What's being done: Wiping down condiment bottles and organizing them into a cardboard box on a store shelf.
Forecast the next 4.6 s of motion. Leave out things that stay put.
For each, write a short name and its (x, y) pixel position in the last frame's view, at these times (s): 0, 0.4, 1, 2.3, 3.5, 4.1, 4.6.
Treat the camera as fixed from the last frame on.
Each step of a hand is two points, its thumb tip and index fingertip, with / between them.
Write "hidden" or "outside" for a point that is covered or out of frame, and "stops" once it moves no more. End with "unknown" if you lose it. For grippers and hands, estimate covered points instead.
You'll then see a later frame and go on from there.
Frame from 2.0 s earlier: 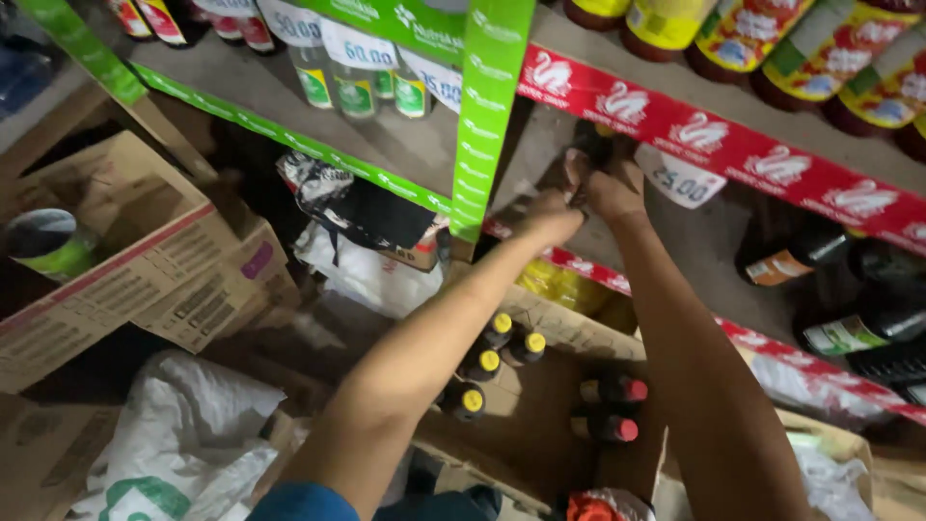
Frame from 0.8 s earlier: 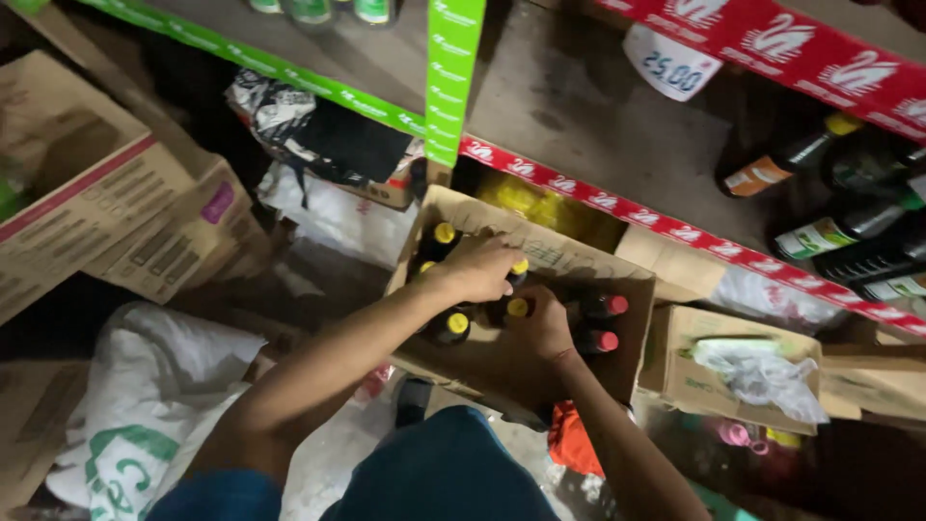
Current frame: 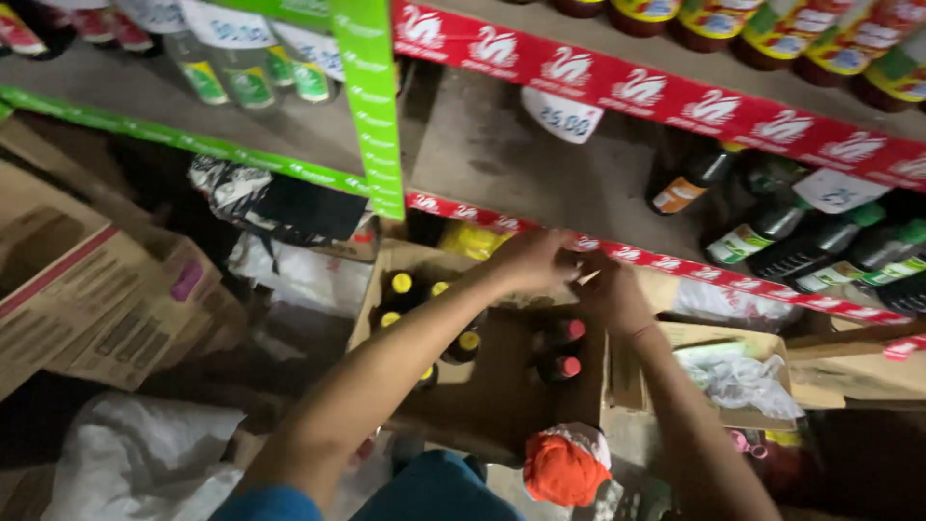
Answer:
dark sauce bottle with yellow cap and orange label: (690, 181) (702, 174) (676, 190) (461, 382) (463, 380) (454, 380) (454, 380)
left hand: (579, 272)/(577, 247) (700, 194)/(678, 168) (684, 220)/(673, 183) (444, 384)/(462, 358) (447, 384)/(465, 367) (558, 323)/(563, 296) (704, 164)/(711, 158)
right hand: (571, 280)/(572, 259) (703, 187)/(724, 153) (660, 198)/(676, 169) (460, 381)/(463, 365) (472, 398)/(471, 369) (579, 324)/(573, 305) (708, 150)/(725, 133)

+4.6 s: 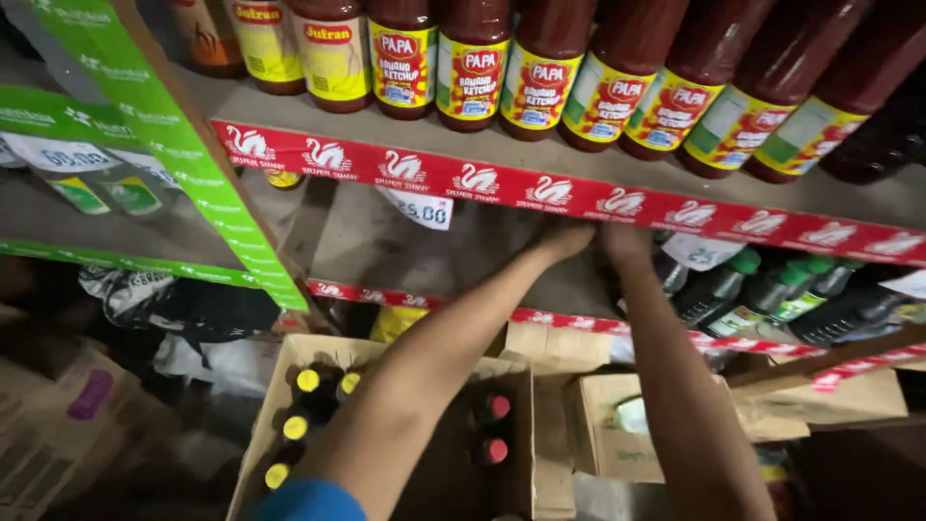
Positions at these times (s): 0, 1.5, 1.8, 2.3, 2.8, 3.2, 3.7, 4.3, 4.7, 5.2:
dark sauce bottle with yellow cap and orange label: hidden (539, 308) (483, 375) (416, 477) (435, 513) (413, 520) (409, 512) (399, 514) (400, 516) outside
left hand: (607, 222)/(614, 215) (532, 312)/(549, 274) (491, 399)/(507, 354) (427, 492)/(439, 445) (402, 470)/(410, 433) (390, 511)/(405, 474) (372, 511)/(394, 485) outside/(393, 478) (372, 516)/(387, 475) (470, 491)/(473, 456)
right hand: (600, 213)/(612, 196) (536, 310)/(555, 290) (493, 375)/(507, 349) (434, 475)/(438, 442) (445, 518)/(451, 488) (428, 513)/(437, 496) (421, 515)/(429, 486) outside/(415, 481) outside/(418, 480) (502, 414)/(500, 393)

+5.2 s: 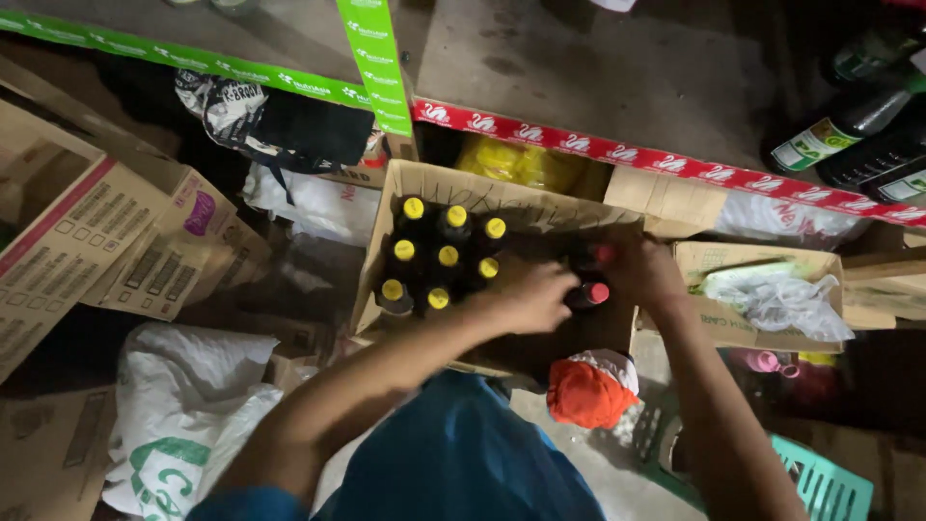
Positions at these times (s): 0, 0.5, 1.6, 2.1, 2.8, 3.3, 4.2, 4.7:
dark sauce bottle with red cap: (593, 258) (579, 248) hidden hidden (515, 244) stops
dark sauce bottle with red cap: (586, 295) (562, 296) (510, 285) stops
dark sauce bottle with green cap: (825, 136) (825, 136) (825, 136) (829, 129) (738, 217) (567, 257) stops
dark sauce bottle with green cap: (875, 155) (875, 155) (875, 155) (875, 155) (875, 155) (875, 155) (875, 155) (886, 130)
left hand: (565, 315)/(570, 286) (564, 302)/(559, 299) (610, 225)/(600, 219) (806, 143)/(811, 102) (665, 224)/(677, 213) (533, 262)/(540, 251) (625, 235)/(638, 217) (864, 157)/(876, 127)
right hand: (604, 251)/(604, 231) (576, 258)/(585, 240) (675, 236)/(671, 208) (848, 106)/(897, 72) (737, 220)/(760, 208) (568, 260)/(576, 241) (675, 255)/(672, 229) outside

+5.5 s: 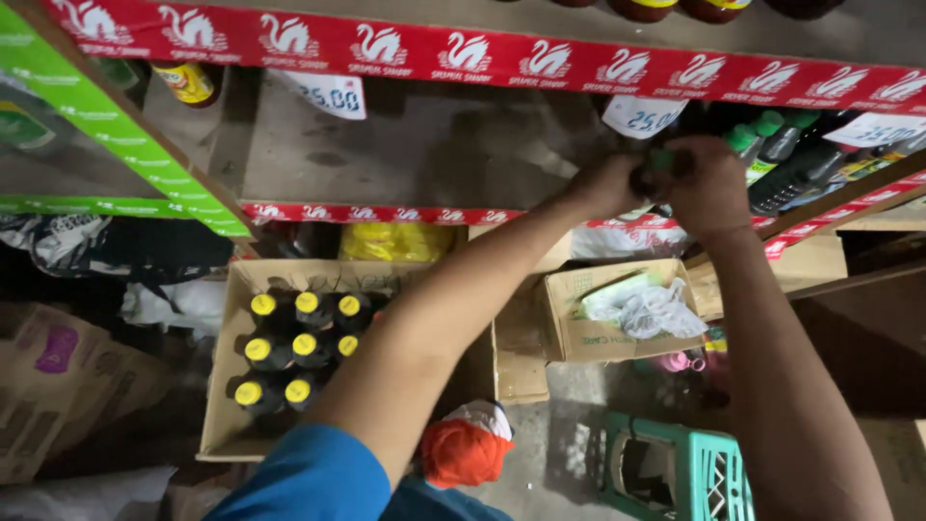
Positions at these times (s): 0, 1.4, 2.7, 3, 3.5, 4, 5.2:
dark sauce bottle with green cap: (654, 174) (442, 347) hidden hidden hidden (429, 351) (429, 351)
dark sauce bottle with green cap: (703, 182) (703, 182) (703, 182) (703, 171) (686, 181) (574, 293) (443, 393)
left hand: (656, 191)/(653, 168) (417, 357)/(422, 346) (615, 244)/(620, 198) (677, 223)/(673, 170) (687, 208)/(680, 167) (561, 334)/(570, 267) (419, 407)/(417, 390)
right hand: (650, 178)/(667, 151) (426, 361)/(442, 338) (671, 217)/(702, 196) (721, 150)/(761, 111) (683, 179)/(702, 163) (558, 312)/(576, 279) (435, 405)/(442, 380)

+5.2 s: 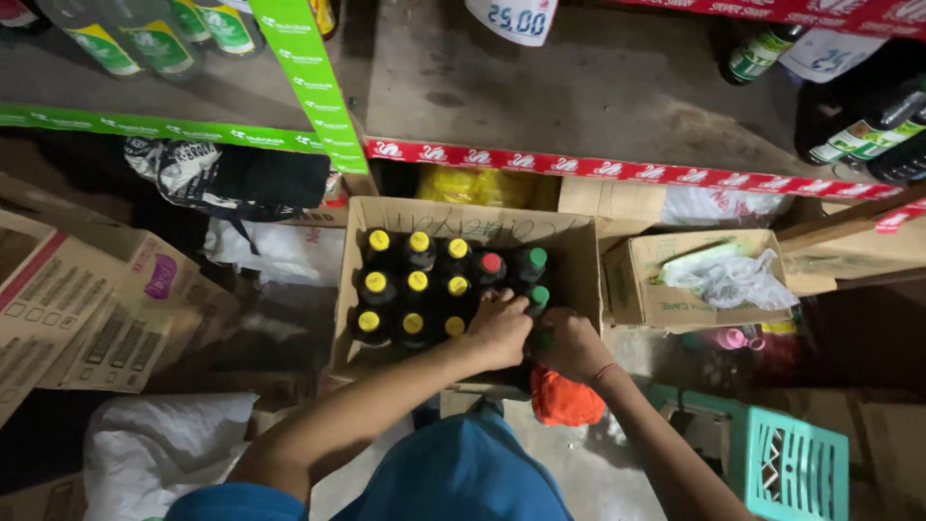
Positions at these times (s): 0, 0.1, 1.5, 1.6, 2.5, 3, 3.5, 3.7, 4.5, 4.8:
left hand: (519, 351)/(516, 334) (516, 348)/(516, 336) (556, 281)/(575, 262) (526, 277)/(537, 253) (471, 305)/(468, 286) (379, 328)/(372, 302) (382, 315)/(382, 307) (388, 330)/(382, 316) (383, 309)/(378, 280) (388, 298)/(383, 272)
right hand: (534, 351)/(541, 328) (535, 350)/(541, 331) (621, 316)/(613, 299) (617, 317)/(608, 298) (522, 339)/(551, 291) (509, 335)/(515, 301) (445, 339)/(442, 304) (418, 331)/(426, 310) (427, 339)/(428, 294) (431, 304)/(432, 269)

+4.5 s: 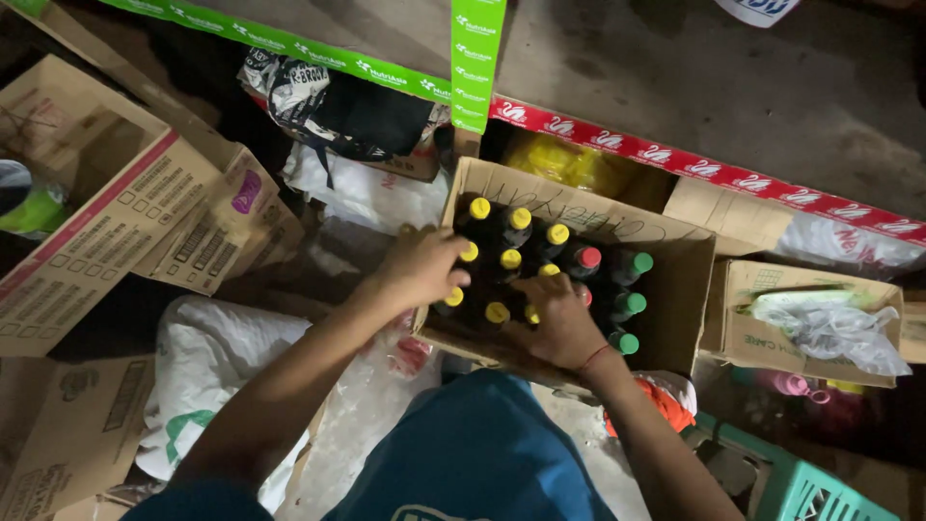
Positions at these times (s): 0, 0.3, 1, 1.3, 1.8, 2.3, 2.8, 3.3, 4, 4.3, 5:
left hand: (465, 288)/(465, 257) (470, 277)/(469, 250) (463, 261)/(469, 253) (467, 259)/(472, 247) (531, 235)/(528, 210) (525, 328)/(527, 321) (532, 323)/(525, 325) (540, 325)/(531, 303) (586, 252)/(591, 249) (588, 252)/(589, 248) (571, 297)/(577, 290)
right hand: (506, 329)/(514, 283) (515, 293)/(523, 258) (506, 279)/(511, 263) (506, 277)/(513, 259) (600, 252)/(611, 227) (560, 260)/(572, 240) (543, 270)/(549, 267) (568, 277)/(574, 249) (586, 307)/(593, 285) (600, 320)/(606, 289) (568, 349)/(575, 344)

